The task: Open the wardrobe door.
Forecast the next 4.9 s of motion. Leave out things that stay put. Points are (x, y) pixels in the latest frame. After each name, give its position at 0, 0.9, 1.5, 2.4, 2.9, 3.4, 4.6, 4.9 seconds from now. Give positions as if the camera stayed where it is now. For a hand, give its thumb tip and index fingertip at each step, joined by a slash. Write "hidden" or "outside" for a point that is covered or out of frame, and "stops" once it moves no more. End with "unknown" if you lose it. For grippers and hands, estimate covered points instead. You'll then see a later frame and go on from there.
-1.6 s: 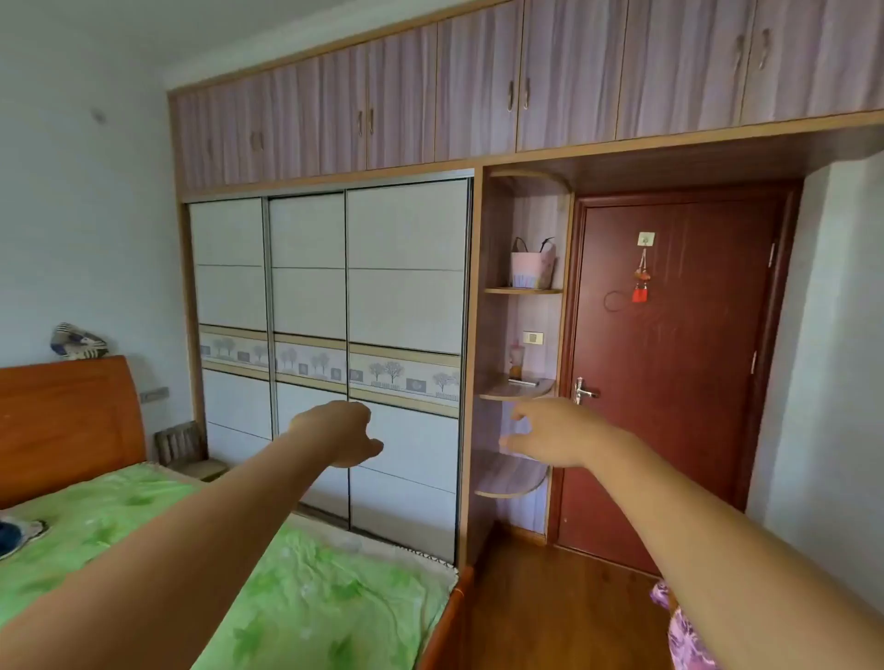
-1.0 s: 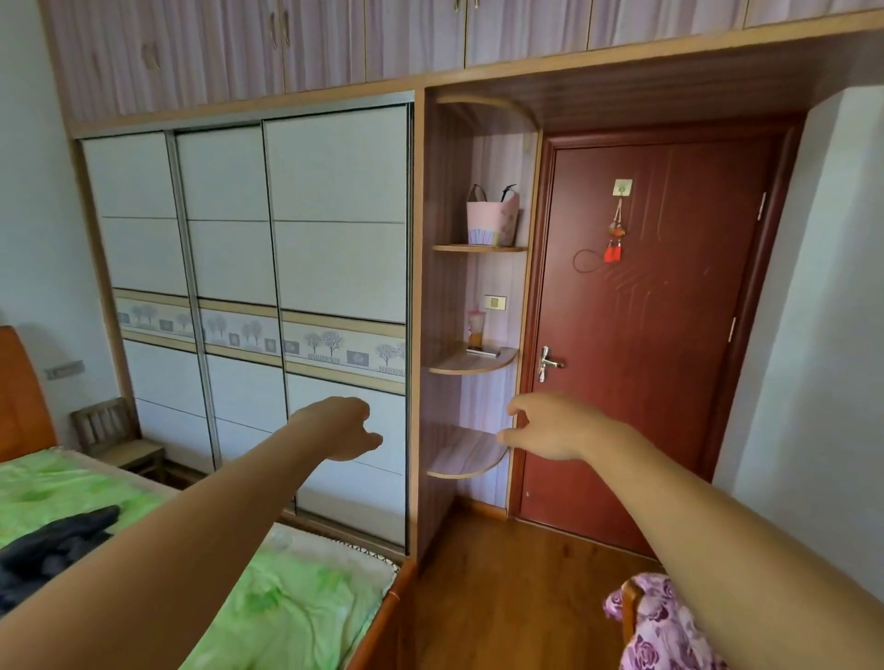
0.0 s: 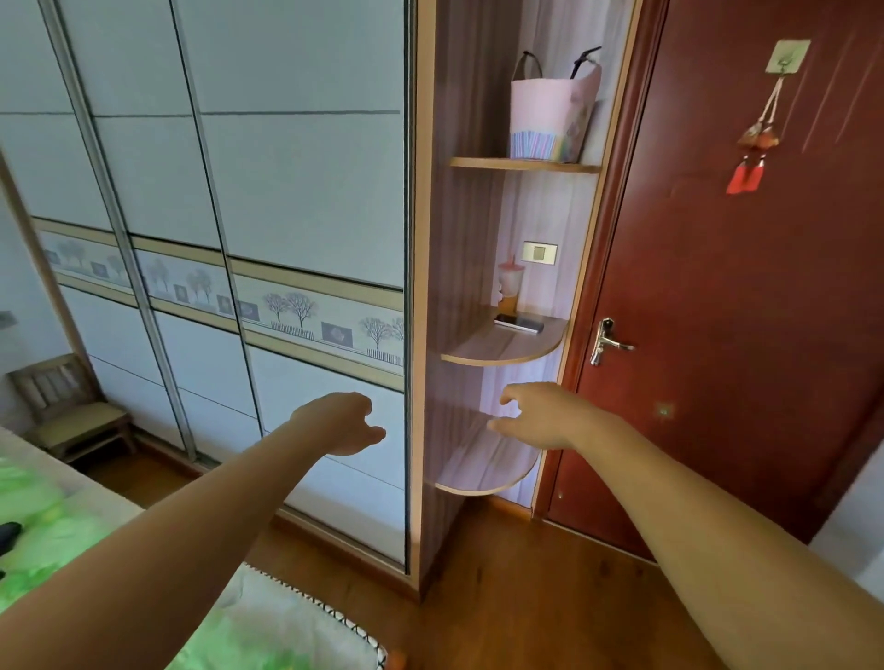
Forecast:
left hand: (383, 425)/(367, 401) (327, 382)/(301, 382) (205, 360)/(177, 362) (126, 327)/(104, 328) (144, 313)/(133, 310) (204, 313)/(204, 310) (323, 307)/(335, 302) (345, 273)/(354, 268)
right hand: (487, 420)/(499, 398) (388, 354)/(381, 344) (266, 337)/(263, 331) (173, 314)/(167, 309) (180, 307)/(185, 303) (218, 313)/(232, 310) (341, 305)/(361, 305) (377, 304)/(402, 295)

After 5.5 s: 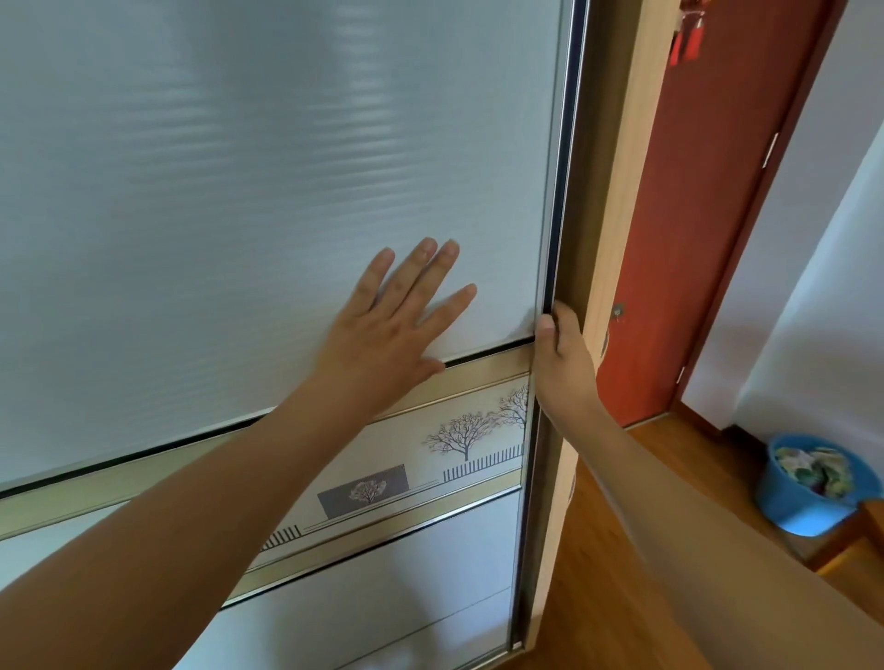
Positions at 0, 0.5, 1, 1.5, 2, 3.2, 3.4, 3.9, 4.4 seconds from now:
white sliding wardrobe door with tree pattern: (276, 390) (151, 426) outside outside outside outside stops
left hand: (436, 359)/(461, 275) (327, 391)/(298, 290) (180, 450)/(41, 351) (56, 480)/outside outside outside outside outside outside
right hand: (543, 315)/(545, 300) (428, 342)/(415, 344) (219, 403)/(228, 386) (35, 460)/(89, 407) outside outside (41, 506)/(61, 467) (154, 515)/(172, 483) outside

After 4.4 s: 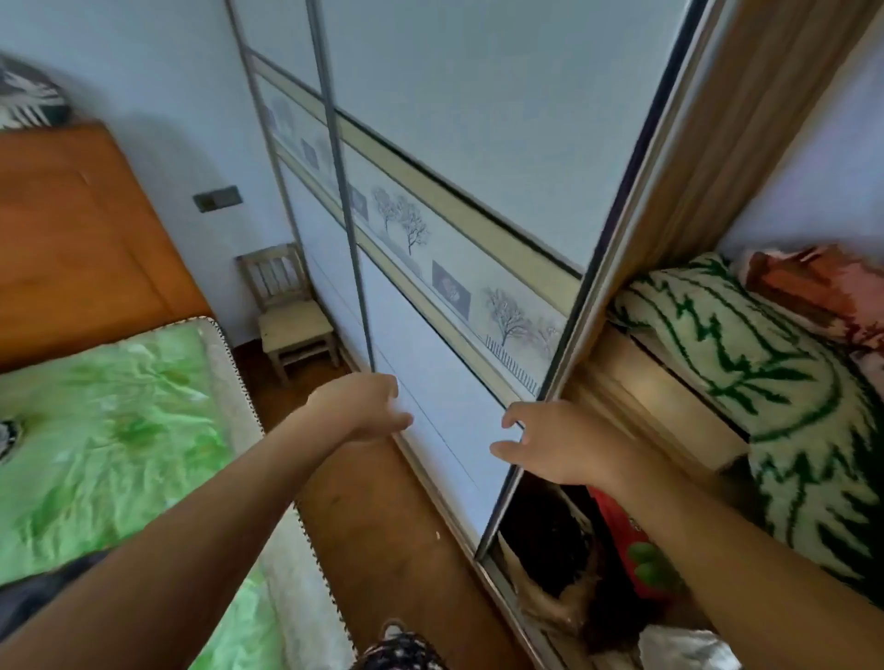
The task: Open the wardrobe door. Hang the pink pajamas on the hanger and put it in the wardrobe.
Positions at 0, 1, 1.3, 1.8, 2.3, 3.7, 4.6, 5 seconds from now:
left hand: (412, 416)/(395, 393) (70, 642)/(34, 662) outside outside unknown
right hand: (489, 443)/(501, 423) (154, 538)/(152, 518) outside outside unknown

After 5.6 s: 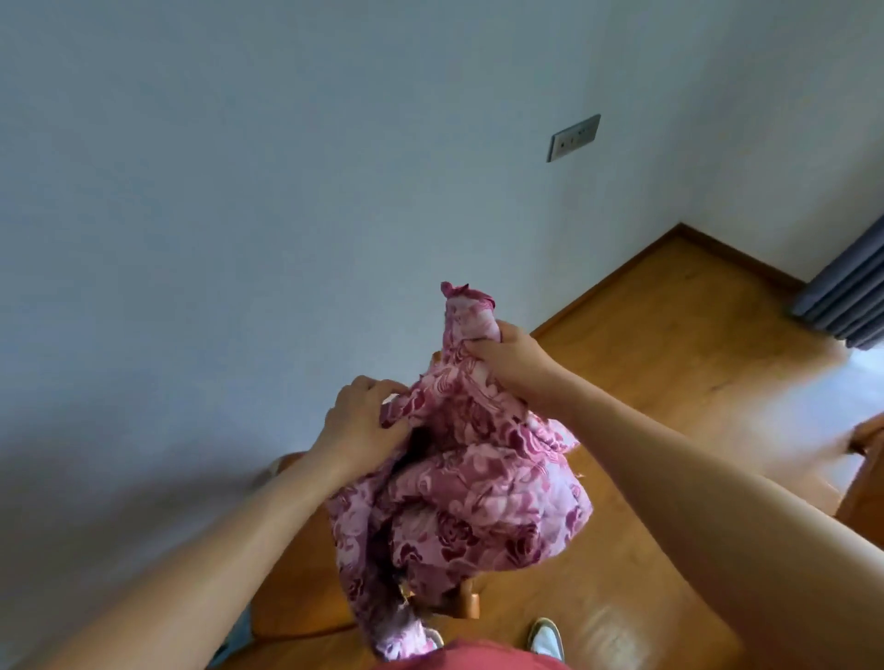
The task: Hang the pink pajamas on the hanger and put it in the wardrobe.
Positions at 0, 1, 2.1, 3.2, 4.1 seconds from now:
pink rose-print pajama top: (456, 477) (246, 438) (291, 425) (385, 357) hidden
left hand: (410, 419)/(407, 390) (150, 353)/(193, 340) (193, 399)/(143, 337) (215, 151)/(229, 124) unknown
right hand: (471, 344)/(464, 347) (232, 381)/(232, 336) (199, 287)/(193, 278) (596, 153)/(575, 133) unknown

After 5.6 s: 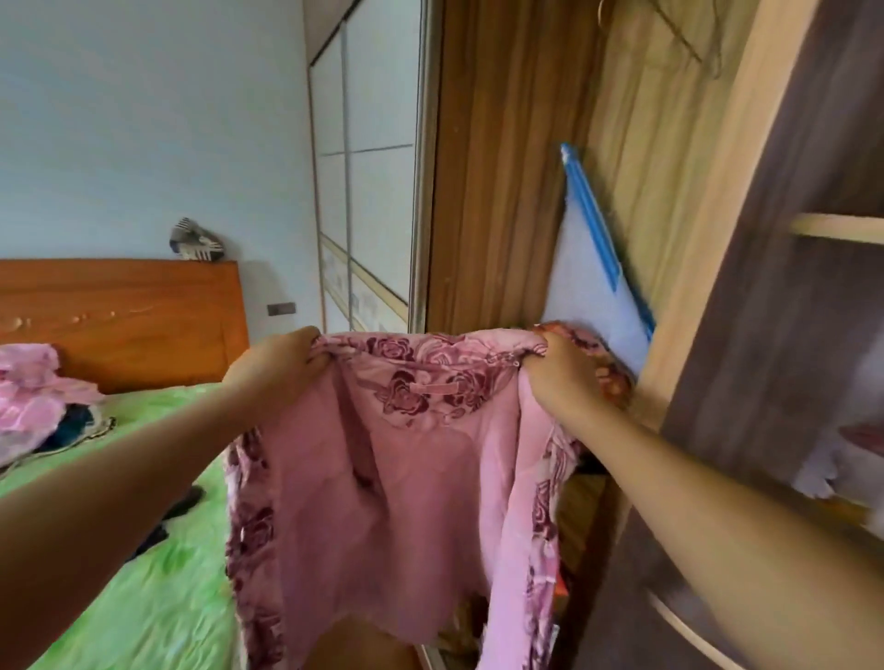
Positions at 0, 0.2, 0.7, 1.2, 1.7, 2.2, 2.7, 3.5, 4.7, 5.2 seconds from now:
pink rose-print pajama top: (407, 490) (452, 457) (448, 423) (454, 342) (498, 269) (543, 191) (552, 206) (541, 317) hidden hidden
orange wire hanger: (628, 35) (628, 35) (628, 35) (628, 35) (628, 35) (628, 35) (628, 35) (628, 35) (632, 11) (589, 37)
left hand: (327, 351)/(315, 355) (383, 329)/(372, 337) (398, 317)/(394, 330) (451, 283)/(450, 291) (525, 219)/(525, 226) (558, 143)/(558, 148) (559, 158)/(558, 149) (532, 292)/(534, 288) outside (542, 24)/(565, 8)
right hand: (534, 346)/(530, 340) (557, 338)/(552, 329) (532, 343)/(536, 337) (533, 318)/(544, 315) (616, 248)/(616, 252) (676, 144)/(677, 155) (678, 172)/(685, 179) (602, 315)/(623, 317) (615, 112)/(642, 99) (621, 107)/(641, 108)

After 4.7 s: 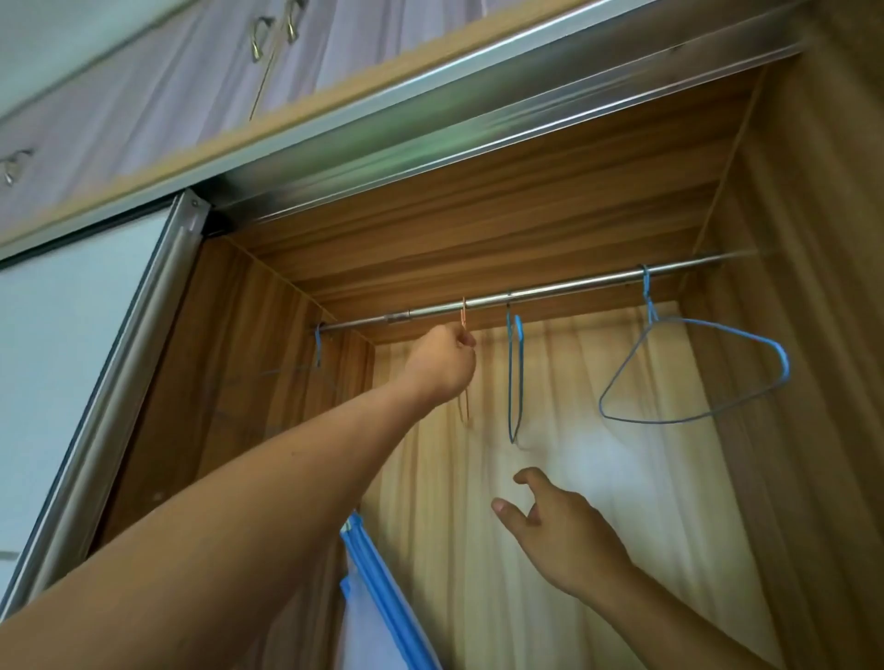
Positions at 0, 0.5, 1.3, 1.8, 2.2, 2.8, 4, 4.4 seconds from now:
orange wire hanger: (464, 370) (420, 388) outside outside outside outside (416, 546) (414, 471)
left hand: (462, 347)/(475, 346) (370, 363)/(398, 352) outside outside outside outside (346, 593)/(359, 544) (342, 512)/(350, 468)
right hand: (497, 492)/(512, 473) (491, 483)/(502, 480) outside outside outside outside (515, 548)/(527, 556) (421, 568)/(417, 535)

